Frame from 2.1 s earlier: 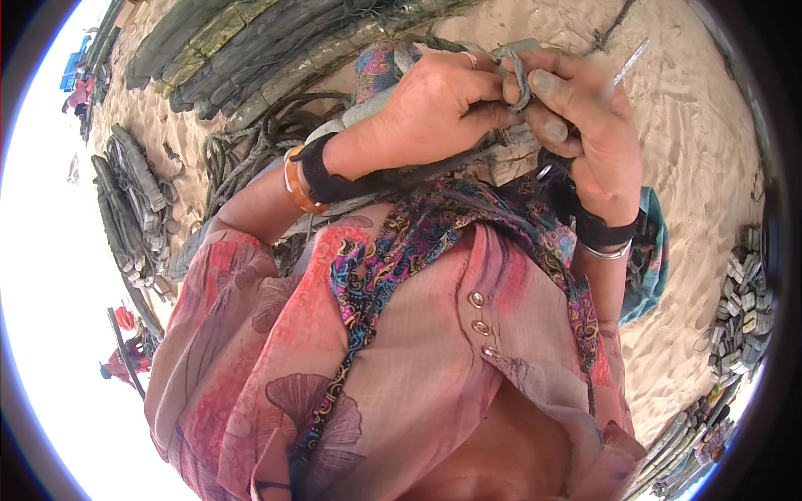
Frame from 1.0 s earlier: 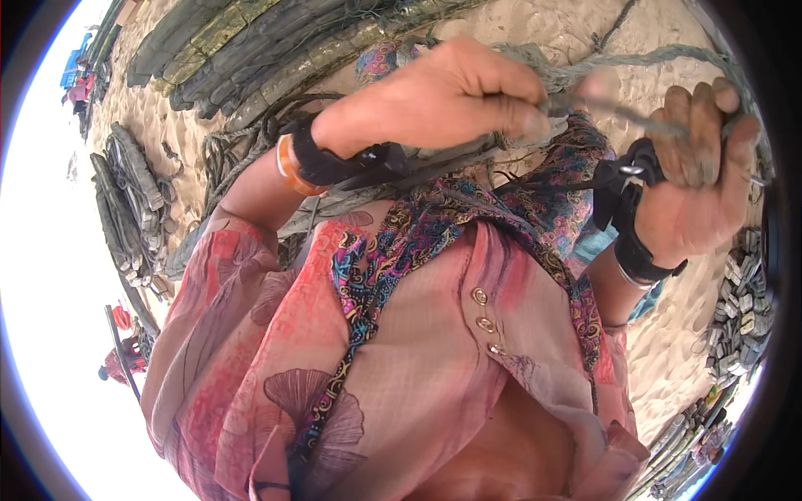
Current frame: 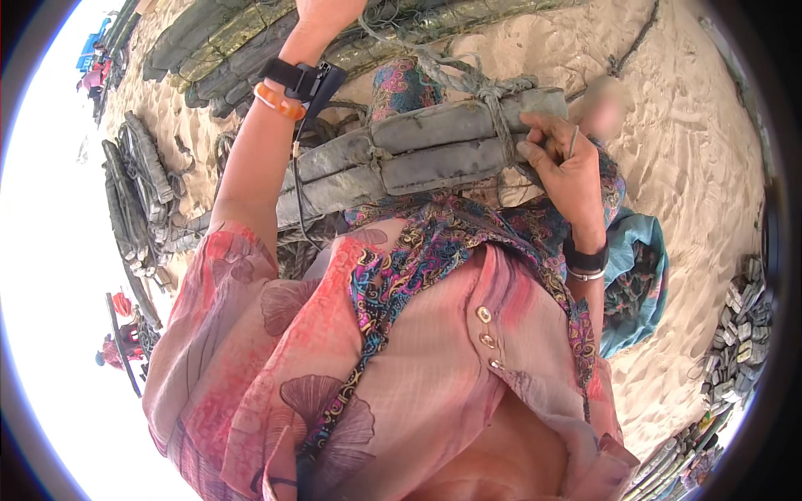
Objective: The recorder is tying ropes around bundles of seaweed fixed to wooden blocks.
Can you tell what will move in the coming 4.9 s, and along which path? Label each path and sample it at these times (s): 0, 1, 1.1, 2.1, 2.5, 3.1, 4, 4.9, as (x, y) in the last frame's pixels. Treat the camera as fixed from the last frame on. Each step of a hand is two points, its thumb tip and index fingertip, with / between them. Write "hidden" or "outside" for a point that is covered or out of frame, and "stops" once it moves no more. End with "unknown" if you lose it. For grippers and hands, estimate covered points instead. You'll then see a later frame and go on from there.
grey wrapped bundle of slats: (401, 150) (402, 153) (402, 153) (382, 145) (398, 155) (400, 151) (397, 143) (411, 154)
thin metal tool: (574, 140) (581, 140) (581, 142) (514, 139) (603, 184) (515, 147) (620, 186) (500, 156)
thin grey-green rope: (401, 48) (472, 84) (472, 83) (483, 120) (512, 148) (484, 112) (543, 129) (507, 119)
left hand: outside (447, 96)/(471, 86) (448, 96)/(472, 85) (449, 88)/(463, 36) (440, 104)/(466, 85) (458, 103)/(466, 81) (450, 92)/(459, 66) (480, 109)/(477, 78)
right hand: (525, 151)/(527, 120) (529, 145)/(531, 124) (529, 145)/(531, 124) (501, 145)/(506, 127) (552, 212)/(565, 198) (502, 132)/(511, 123) (614, 169)/(615, 158) (487, 151)/(499, 148)

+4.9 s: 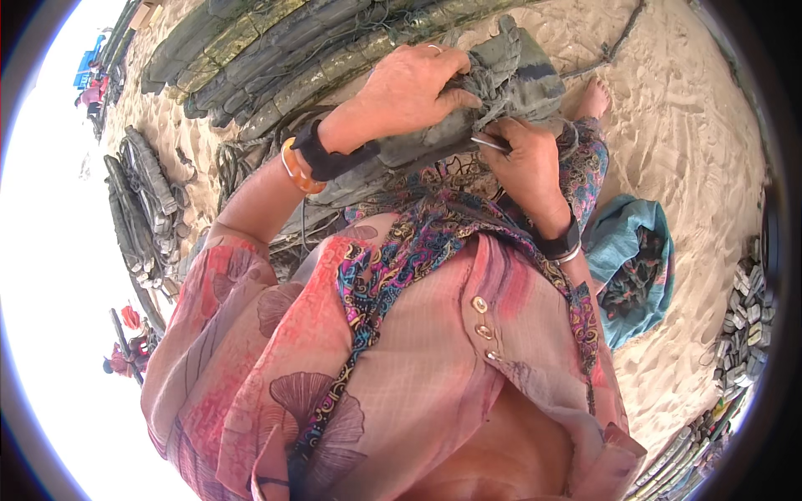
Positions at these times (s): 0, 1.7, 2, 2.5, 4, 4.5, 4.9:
grey wrapped bundle of slats: (401, 148) (430, 136) (428, 131) (429, 150) (423, 155) (415, 162) (414, 161)
thin metal tool: (491, 144) (534, 139) (631, 138) (598, 58) hidden hidden (582, 58)
thin grey-green rope: (495, 106) hidden (587, 86) (550, 43) (598, 34) (590, 51) (606, 39)
left hand: (467, 99)/(461, 69) (510, 82)/(504, 61) (505, 67)/(501, 37) (516, 112)/(538, 89) (537, 52)/(543, 34) (541, 56)/(549, 48) (535, 56)/(536, 49)
right hand: (478, 140)/(490, 136) (510, 131)/(525, 131) (587, 122)/(585, 129) (564, 59)/(559, 67) (561, 53)/(553, 51) (566, 68)/(555, 68) (542, 57)/(550, 69)

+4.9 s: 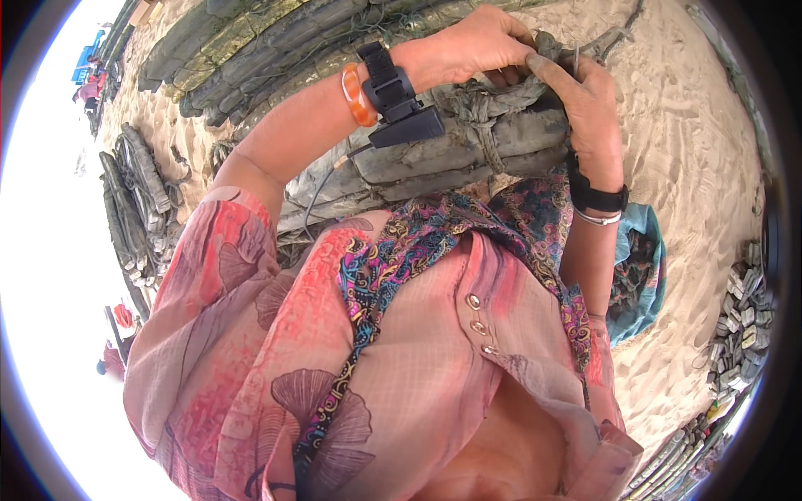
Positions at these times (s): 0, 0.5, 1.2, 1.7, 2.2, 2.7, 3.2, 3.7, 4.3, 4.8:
grey wrapped bundle of slats: (407, 163) (397, 153) (392, 156) (392, 158) (394, 160) (395, 153) (383, 159) (381, 162) (390, 148) (395, 152)
thin metal tool: (576, 63) (582, 67) (584, 85) (588, 90) (587, 91) (596, 91) (439, 123) (414, 124) (646, 179) hidden
thin grey-green rope: (601, 44) (409, 35) (467, 58) (490, 44) (487, 59) (473, 106) (462, 97) (423, 94) (543, 129) (557, 136)
left hand: (530, 61)/(532, 53) outside (431, 107)/(457, 80) (432, 106)/(479, 82) (432, 98)/(458, 88) (443, 113)/(473, 92) (440, 120)/(460, 104) (452, 102)/(465, 97) (433, 93)/(460, 70) (449, 114)/(485, 87)
right hand: (536, 61)/(544, 74) (558, 90)/(591, 59) (567, 86)/(576, 70) (568, 90)/(573, 72) (567, 88)/(571, 71) (570, 90)/(586, 79) (454, 141)/(467, 131) (450, 133)/(444, 122) (592, 180)/(607, 165) (626, 155)/(618, 145)

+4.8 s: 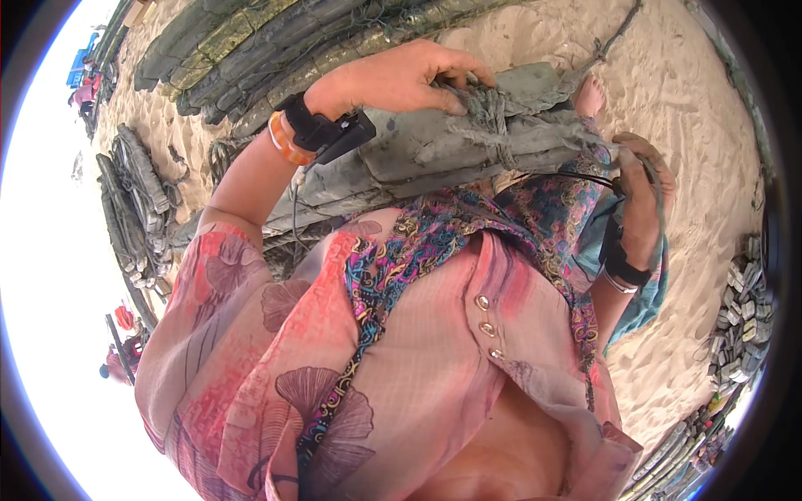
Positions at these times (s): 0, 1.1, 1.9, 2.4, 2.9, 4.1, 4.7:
grey wrapped bundle of slats: (401, 148) (422, 147) (431, 141) (444, 140) (409, 133) (417, 142) (473, 140)
thin grey-green rope: (564, 132) (511, 119) (563, 72) (593, 45) (533, 25) (441, 10) (689, 115)
left hand: (455, 109)/(491, 82) (501, 105)/(496, 90) (531, 102)/(548, 84) (574, 55)/(570, 35) outside outside (679, 65)/(659, 84)
right hand: (632, 151)/(624, 141) (530, 166)/(548, 131) (558, 106)/(554, 97) (560, 69)/(559, 58) (564, 90)/(558, 71) (647, 119)/(625, 111) (628, 153)/(633, 97)

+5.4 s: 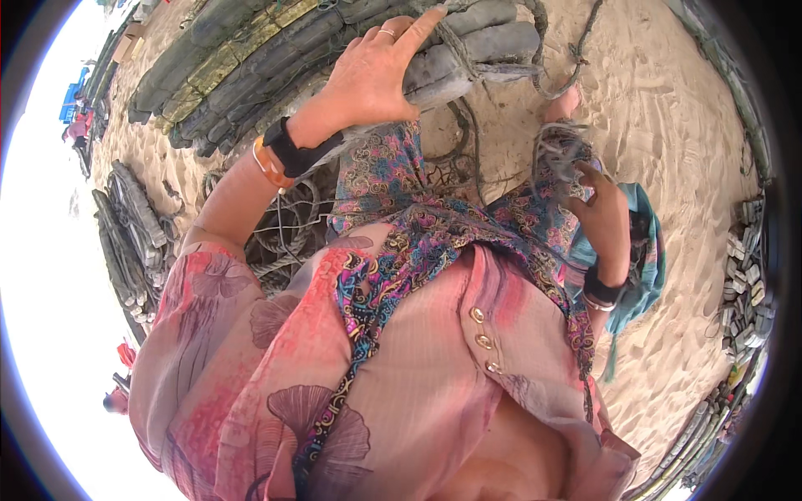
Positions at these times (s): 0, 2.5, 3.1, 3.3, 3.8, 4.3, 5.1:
grey wrapped bundle of slats with dark-striped end: hidden (348, 147) (354, 146) (351, 141) (359, 122) (440, 114) (357, 119)
thin grey rope: hidden (498, 77) (505, 98) (519, 100) (558, 187) (558, 187) (644, 207)
left hand: (418, 99)/(449, 8) (466, 158)/(480, 77) (467, 157)/(473, 74) (456, 158)/(472, 77) (457, 148)/(466, 55) (451, 154)/(459, 60) (452, 136)/(453, 44)
right hand: (588, 197)/(594, 177) (500, 96)/(516, 99) (506, 125)/(510, 121) (532, 117)/(535, 114) (607, 185)/(624, 182) (599, 159)/(614, 153) unknown

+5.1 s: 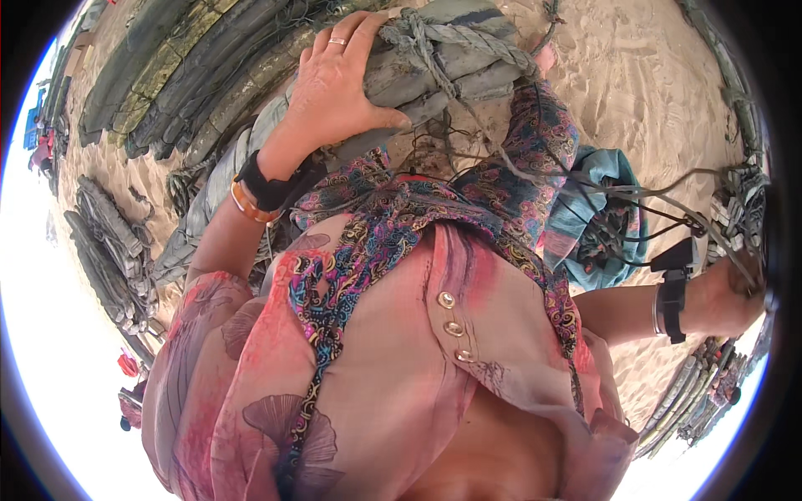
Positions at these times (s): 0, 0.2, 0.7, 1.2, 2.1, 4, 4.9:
grey wrapped bundle of slats with dark-striped end: (291, 113) (274, 122) (284, 144) (294, 148) (294, 151) (292, 138) (296, 142)
thin metal tool: hidden (520, 144) (677, 133) (649, 133) (571, 137) hidden hidden
thin grey rope: (614, 190) (532, 108) hidden hidden hidden hidden hidden
left hand: (397, 113)/(387, 14) (400, 110)/(388, 13) (412, 124)/(401, 39) (422, 136)/(414, 56) (423, 151)/(410, 90) (410, 144)/(399, 64) (424, 139)/(414, 66)
right hand: (760, 263)/(761, 249) (567, 150)/(569, 131) (704, 116)/(700, 93) (432, 28)/(440, 24) (597, 64)/(591, 42) outside (429, 48)/(463, 56)

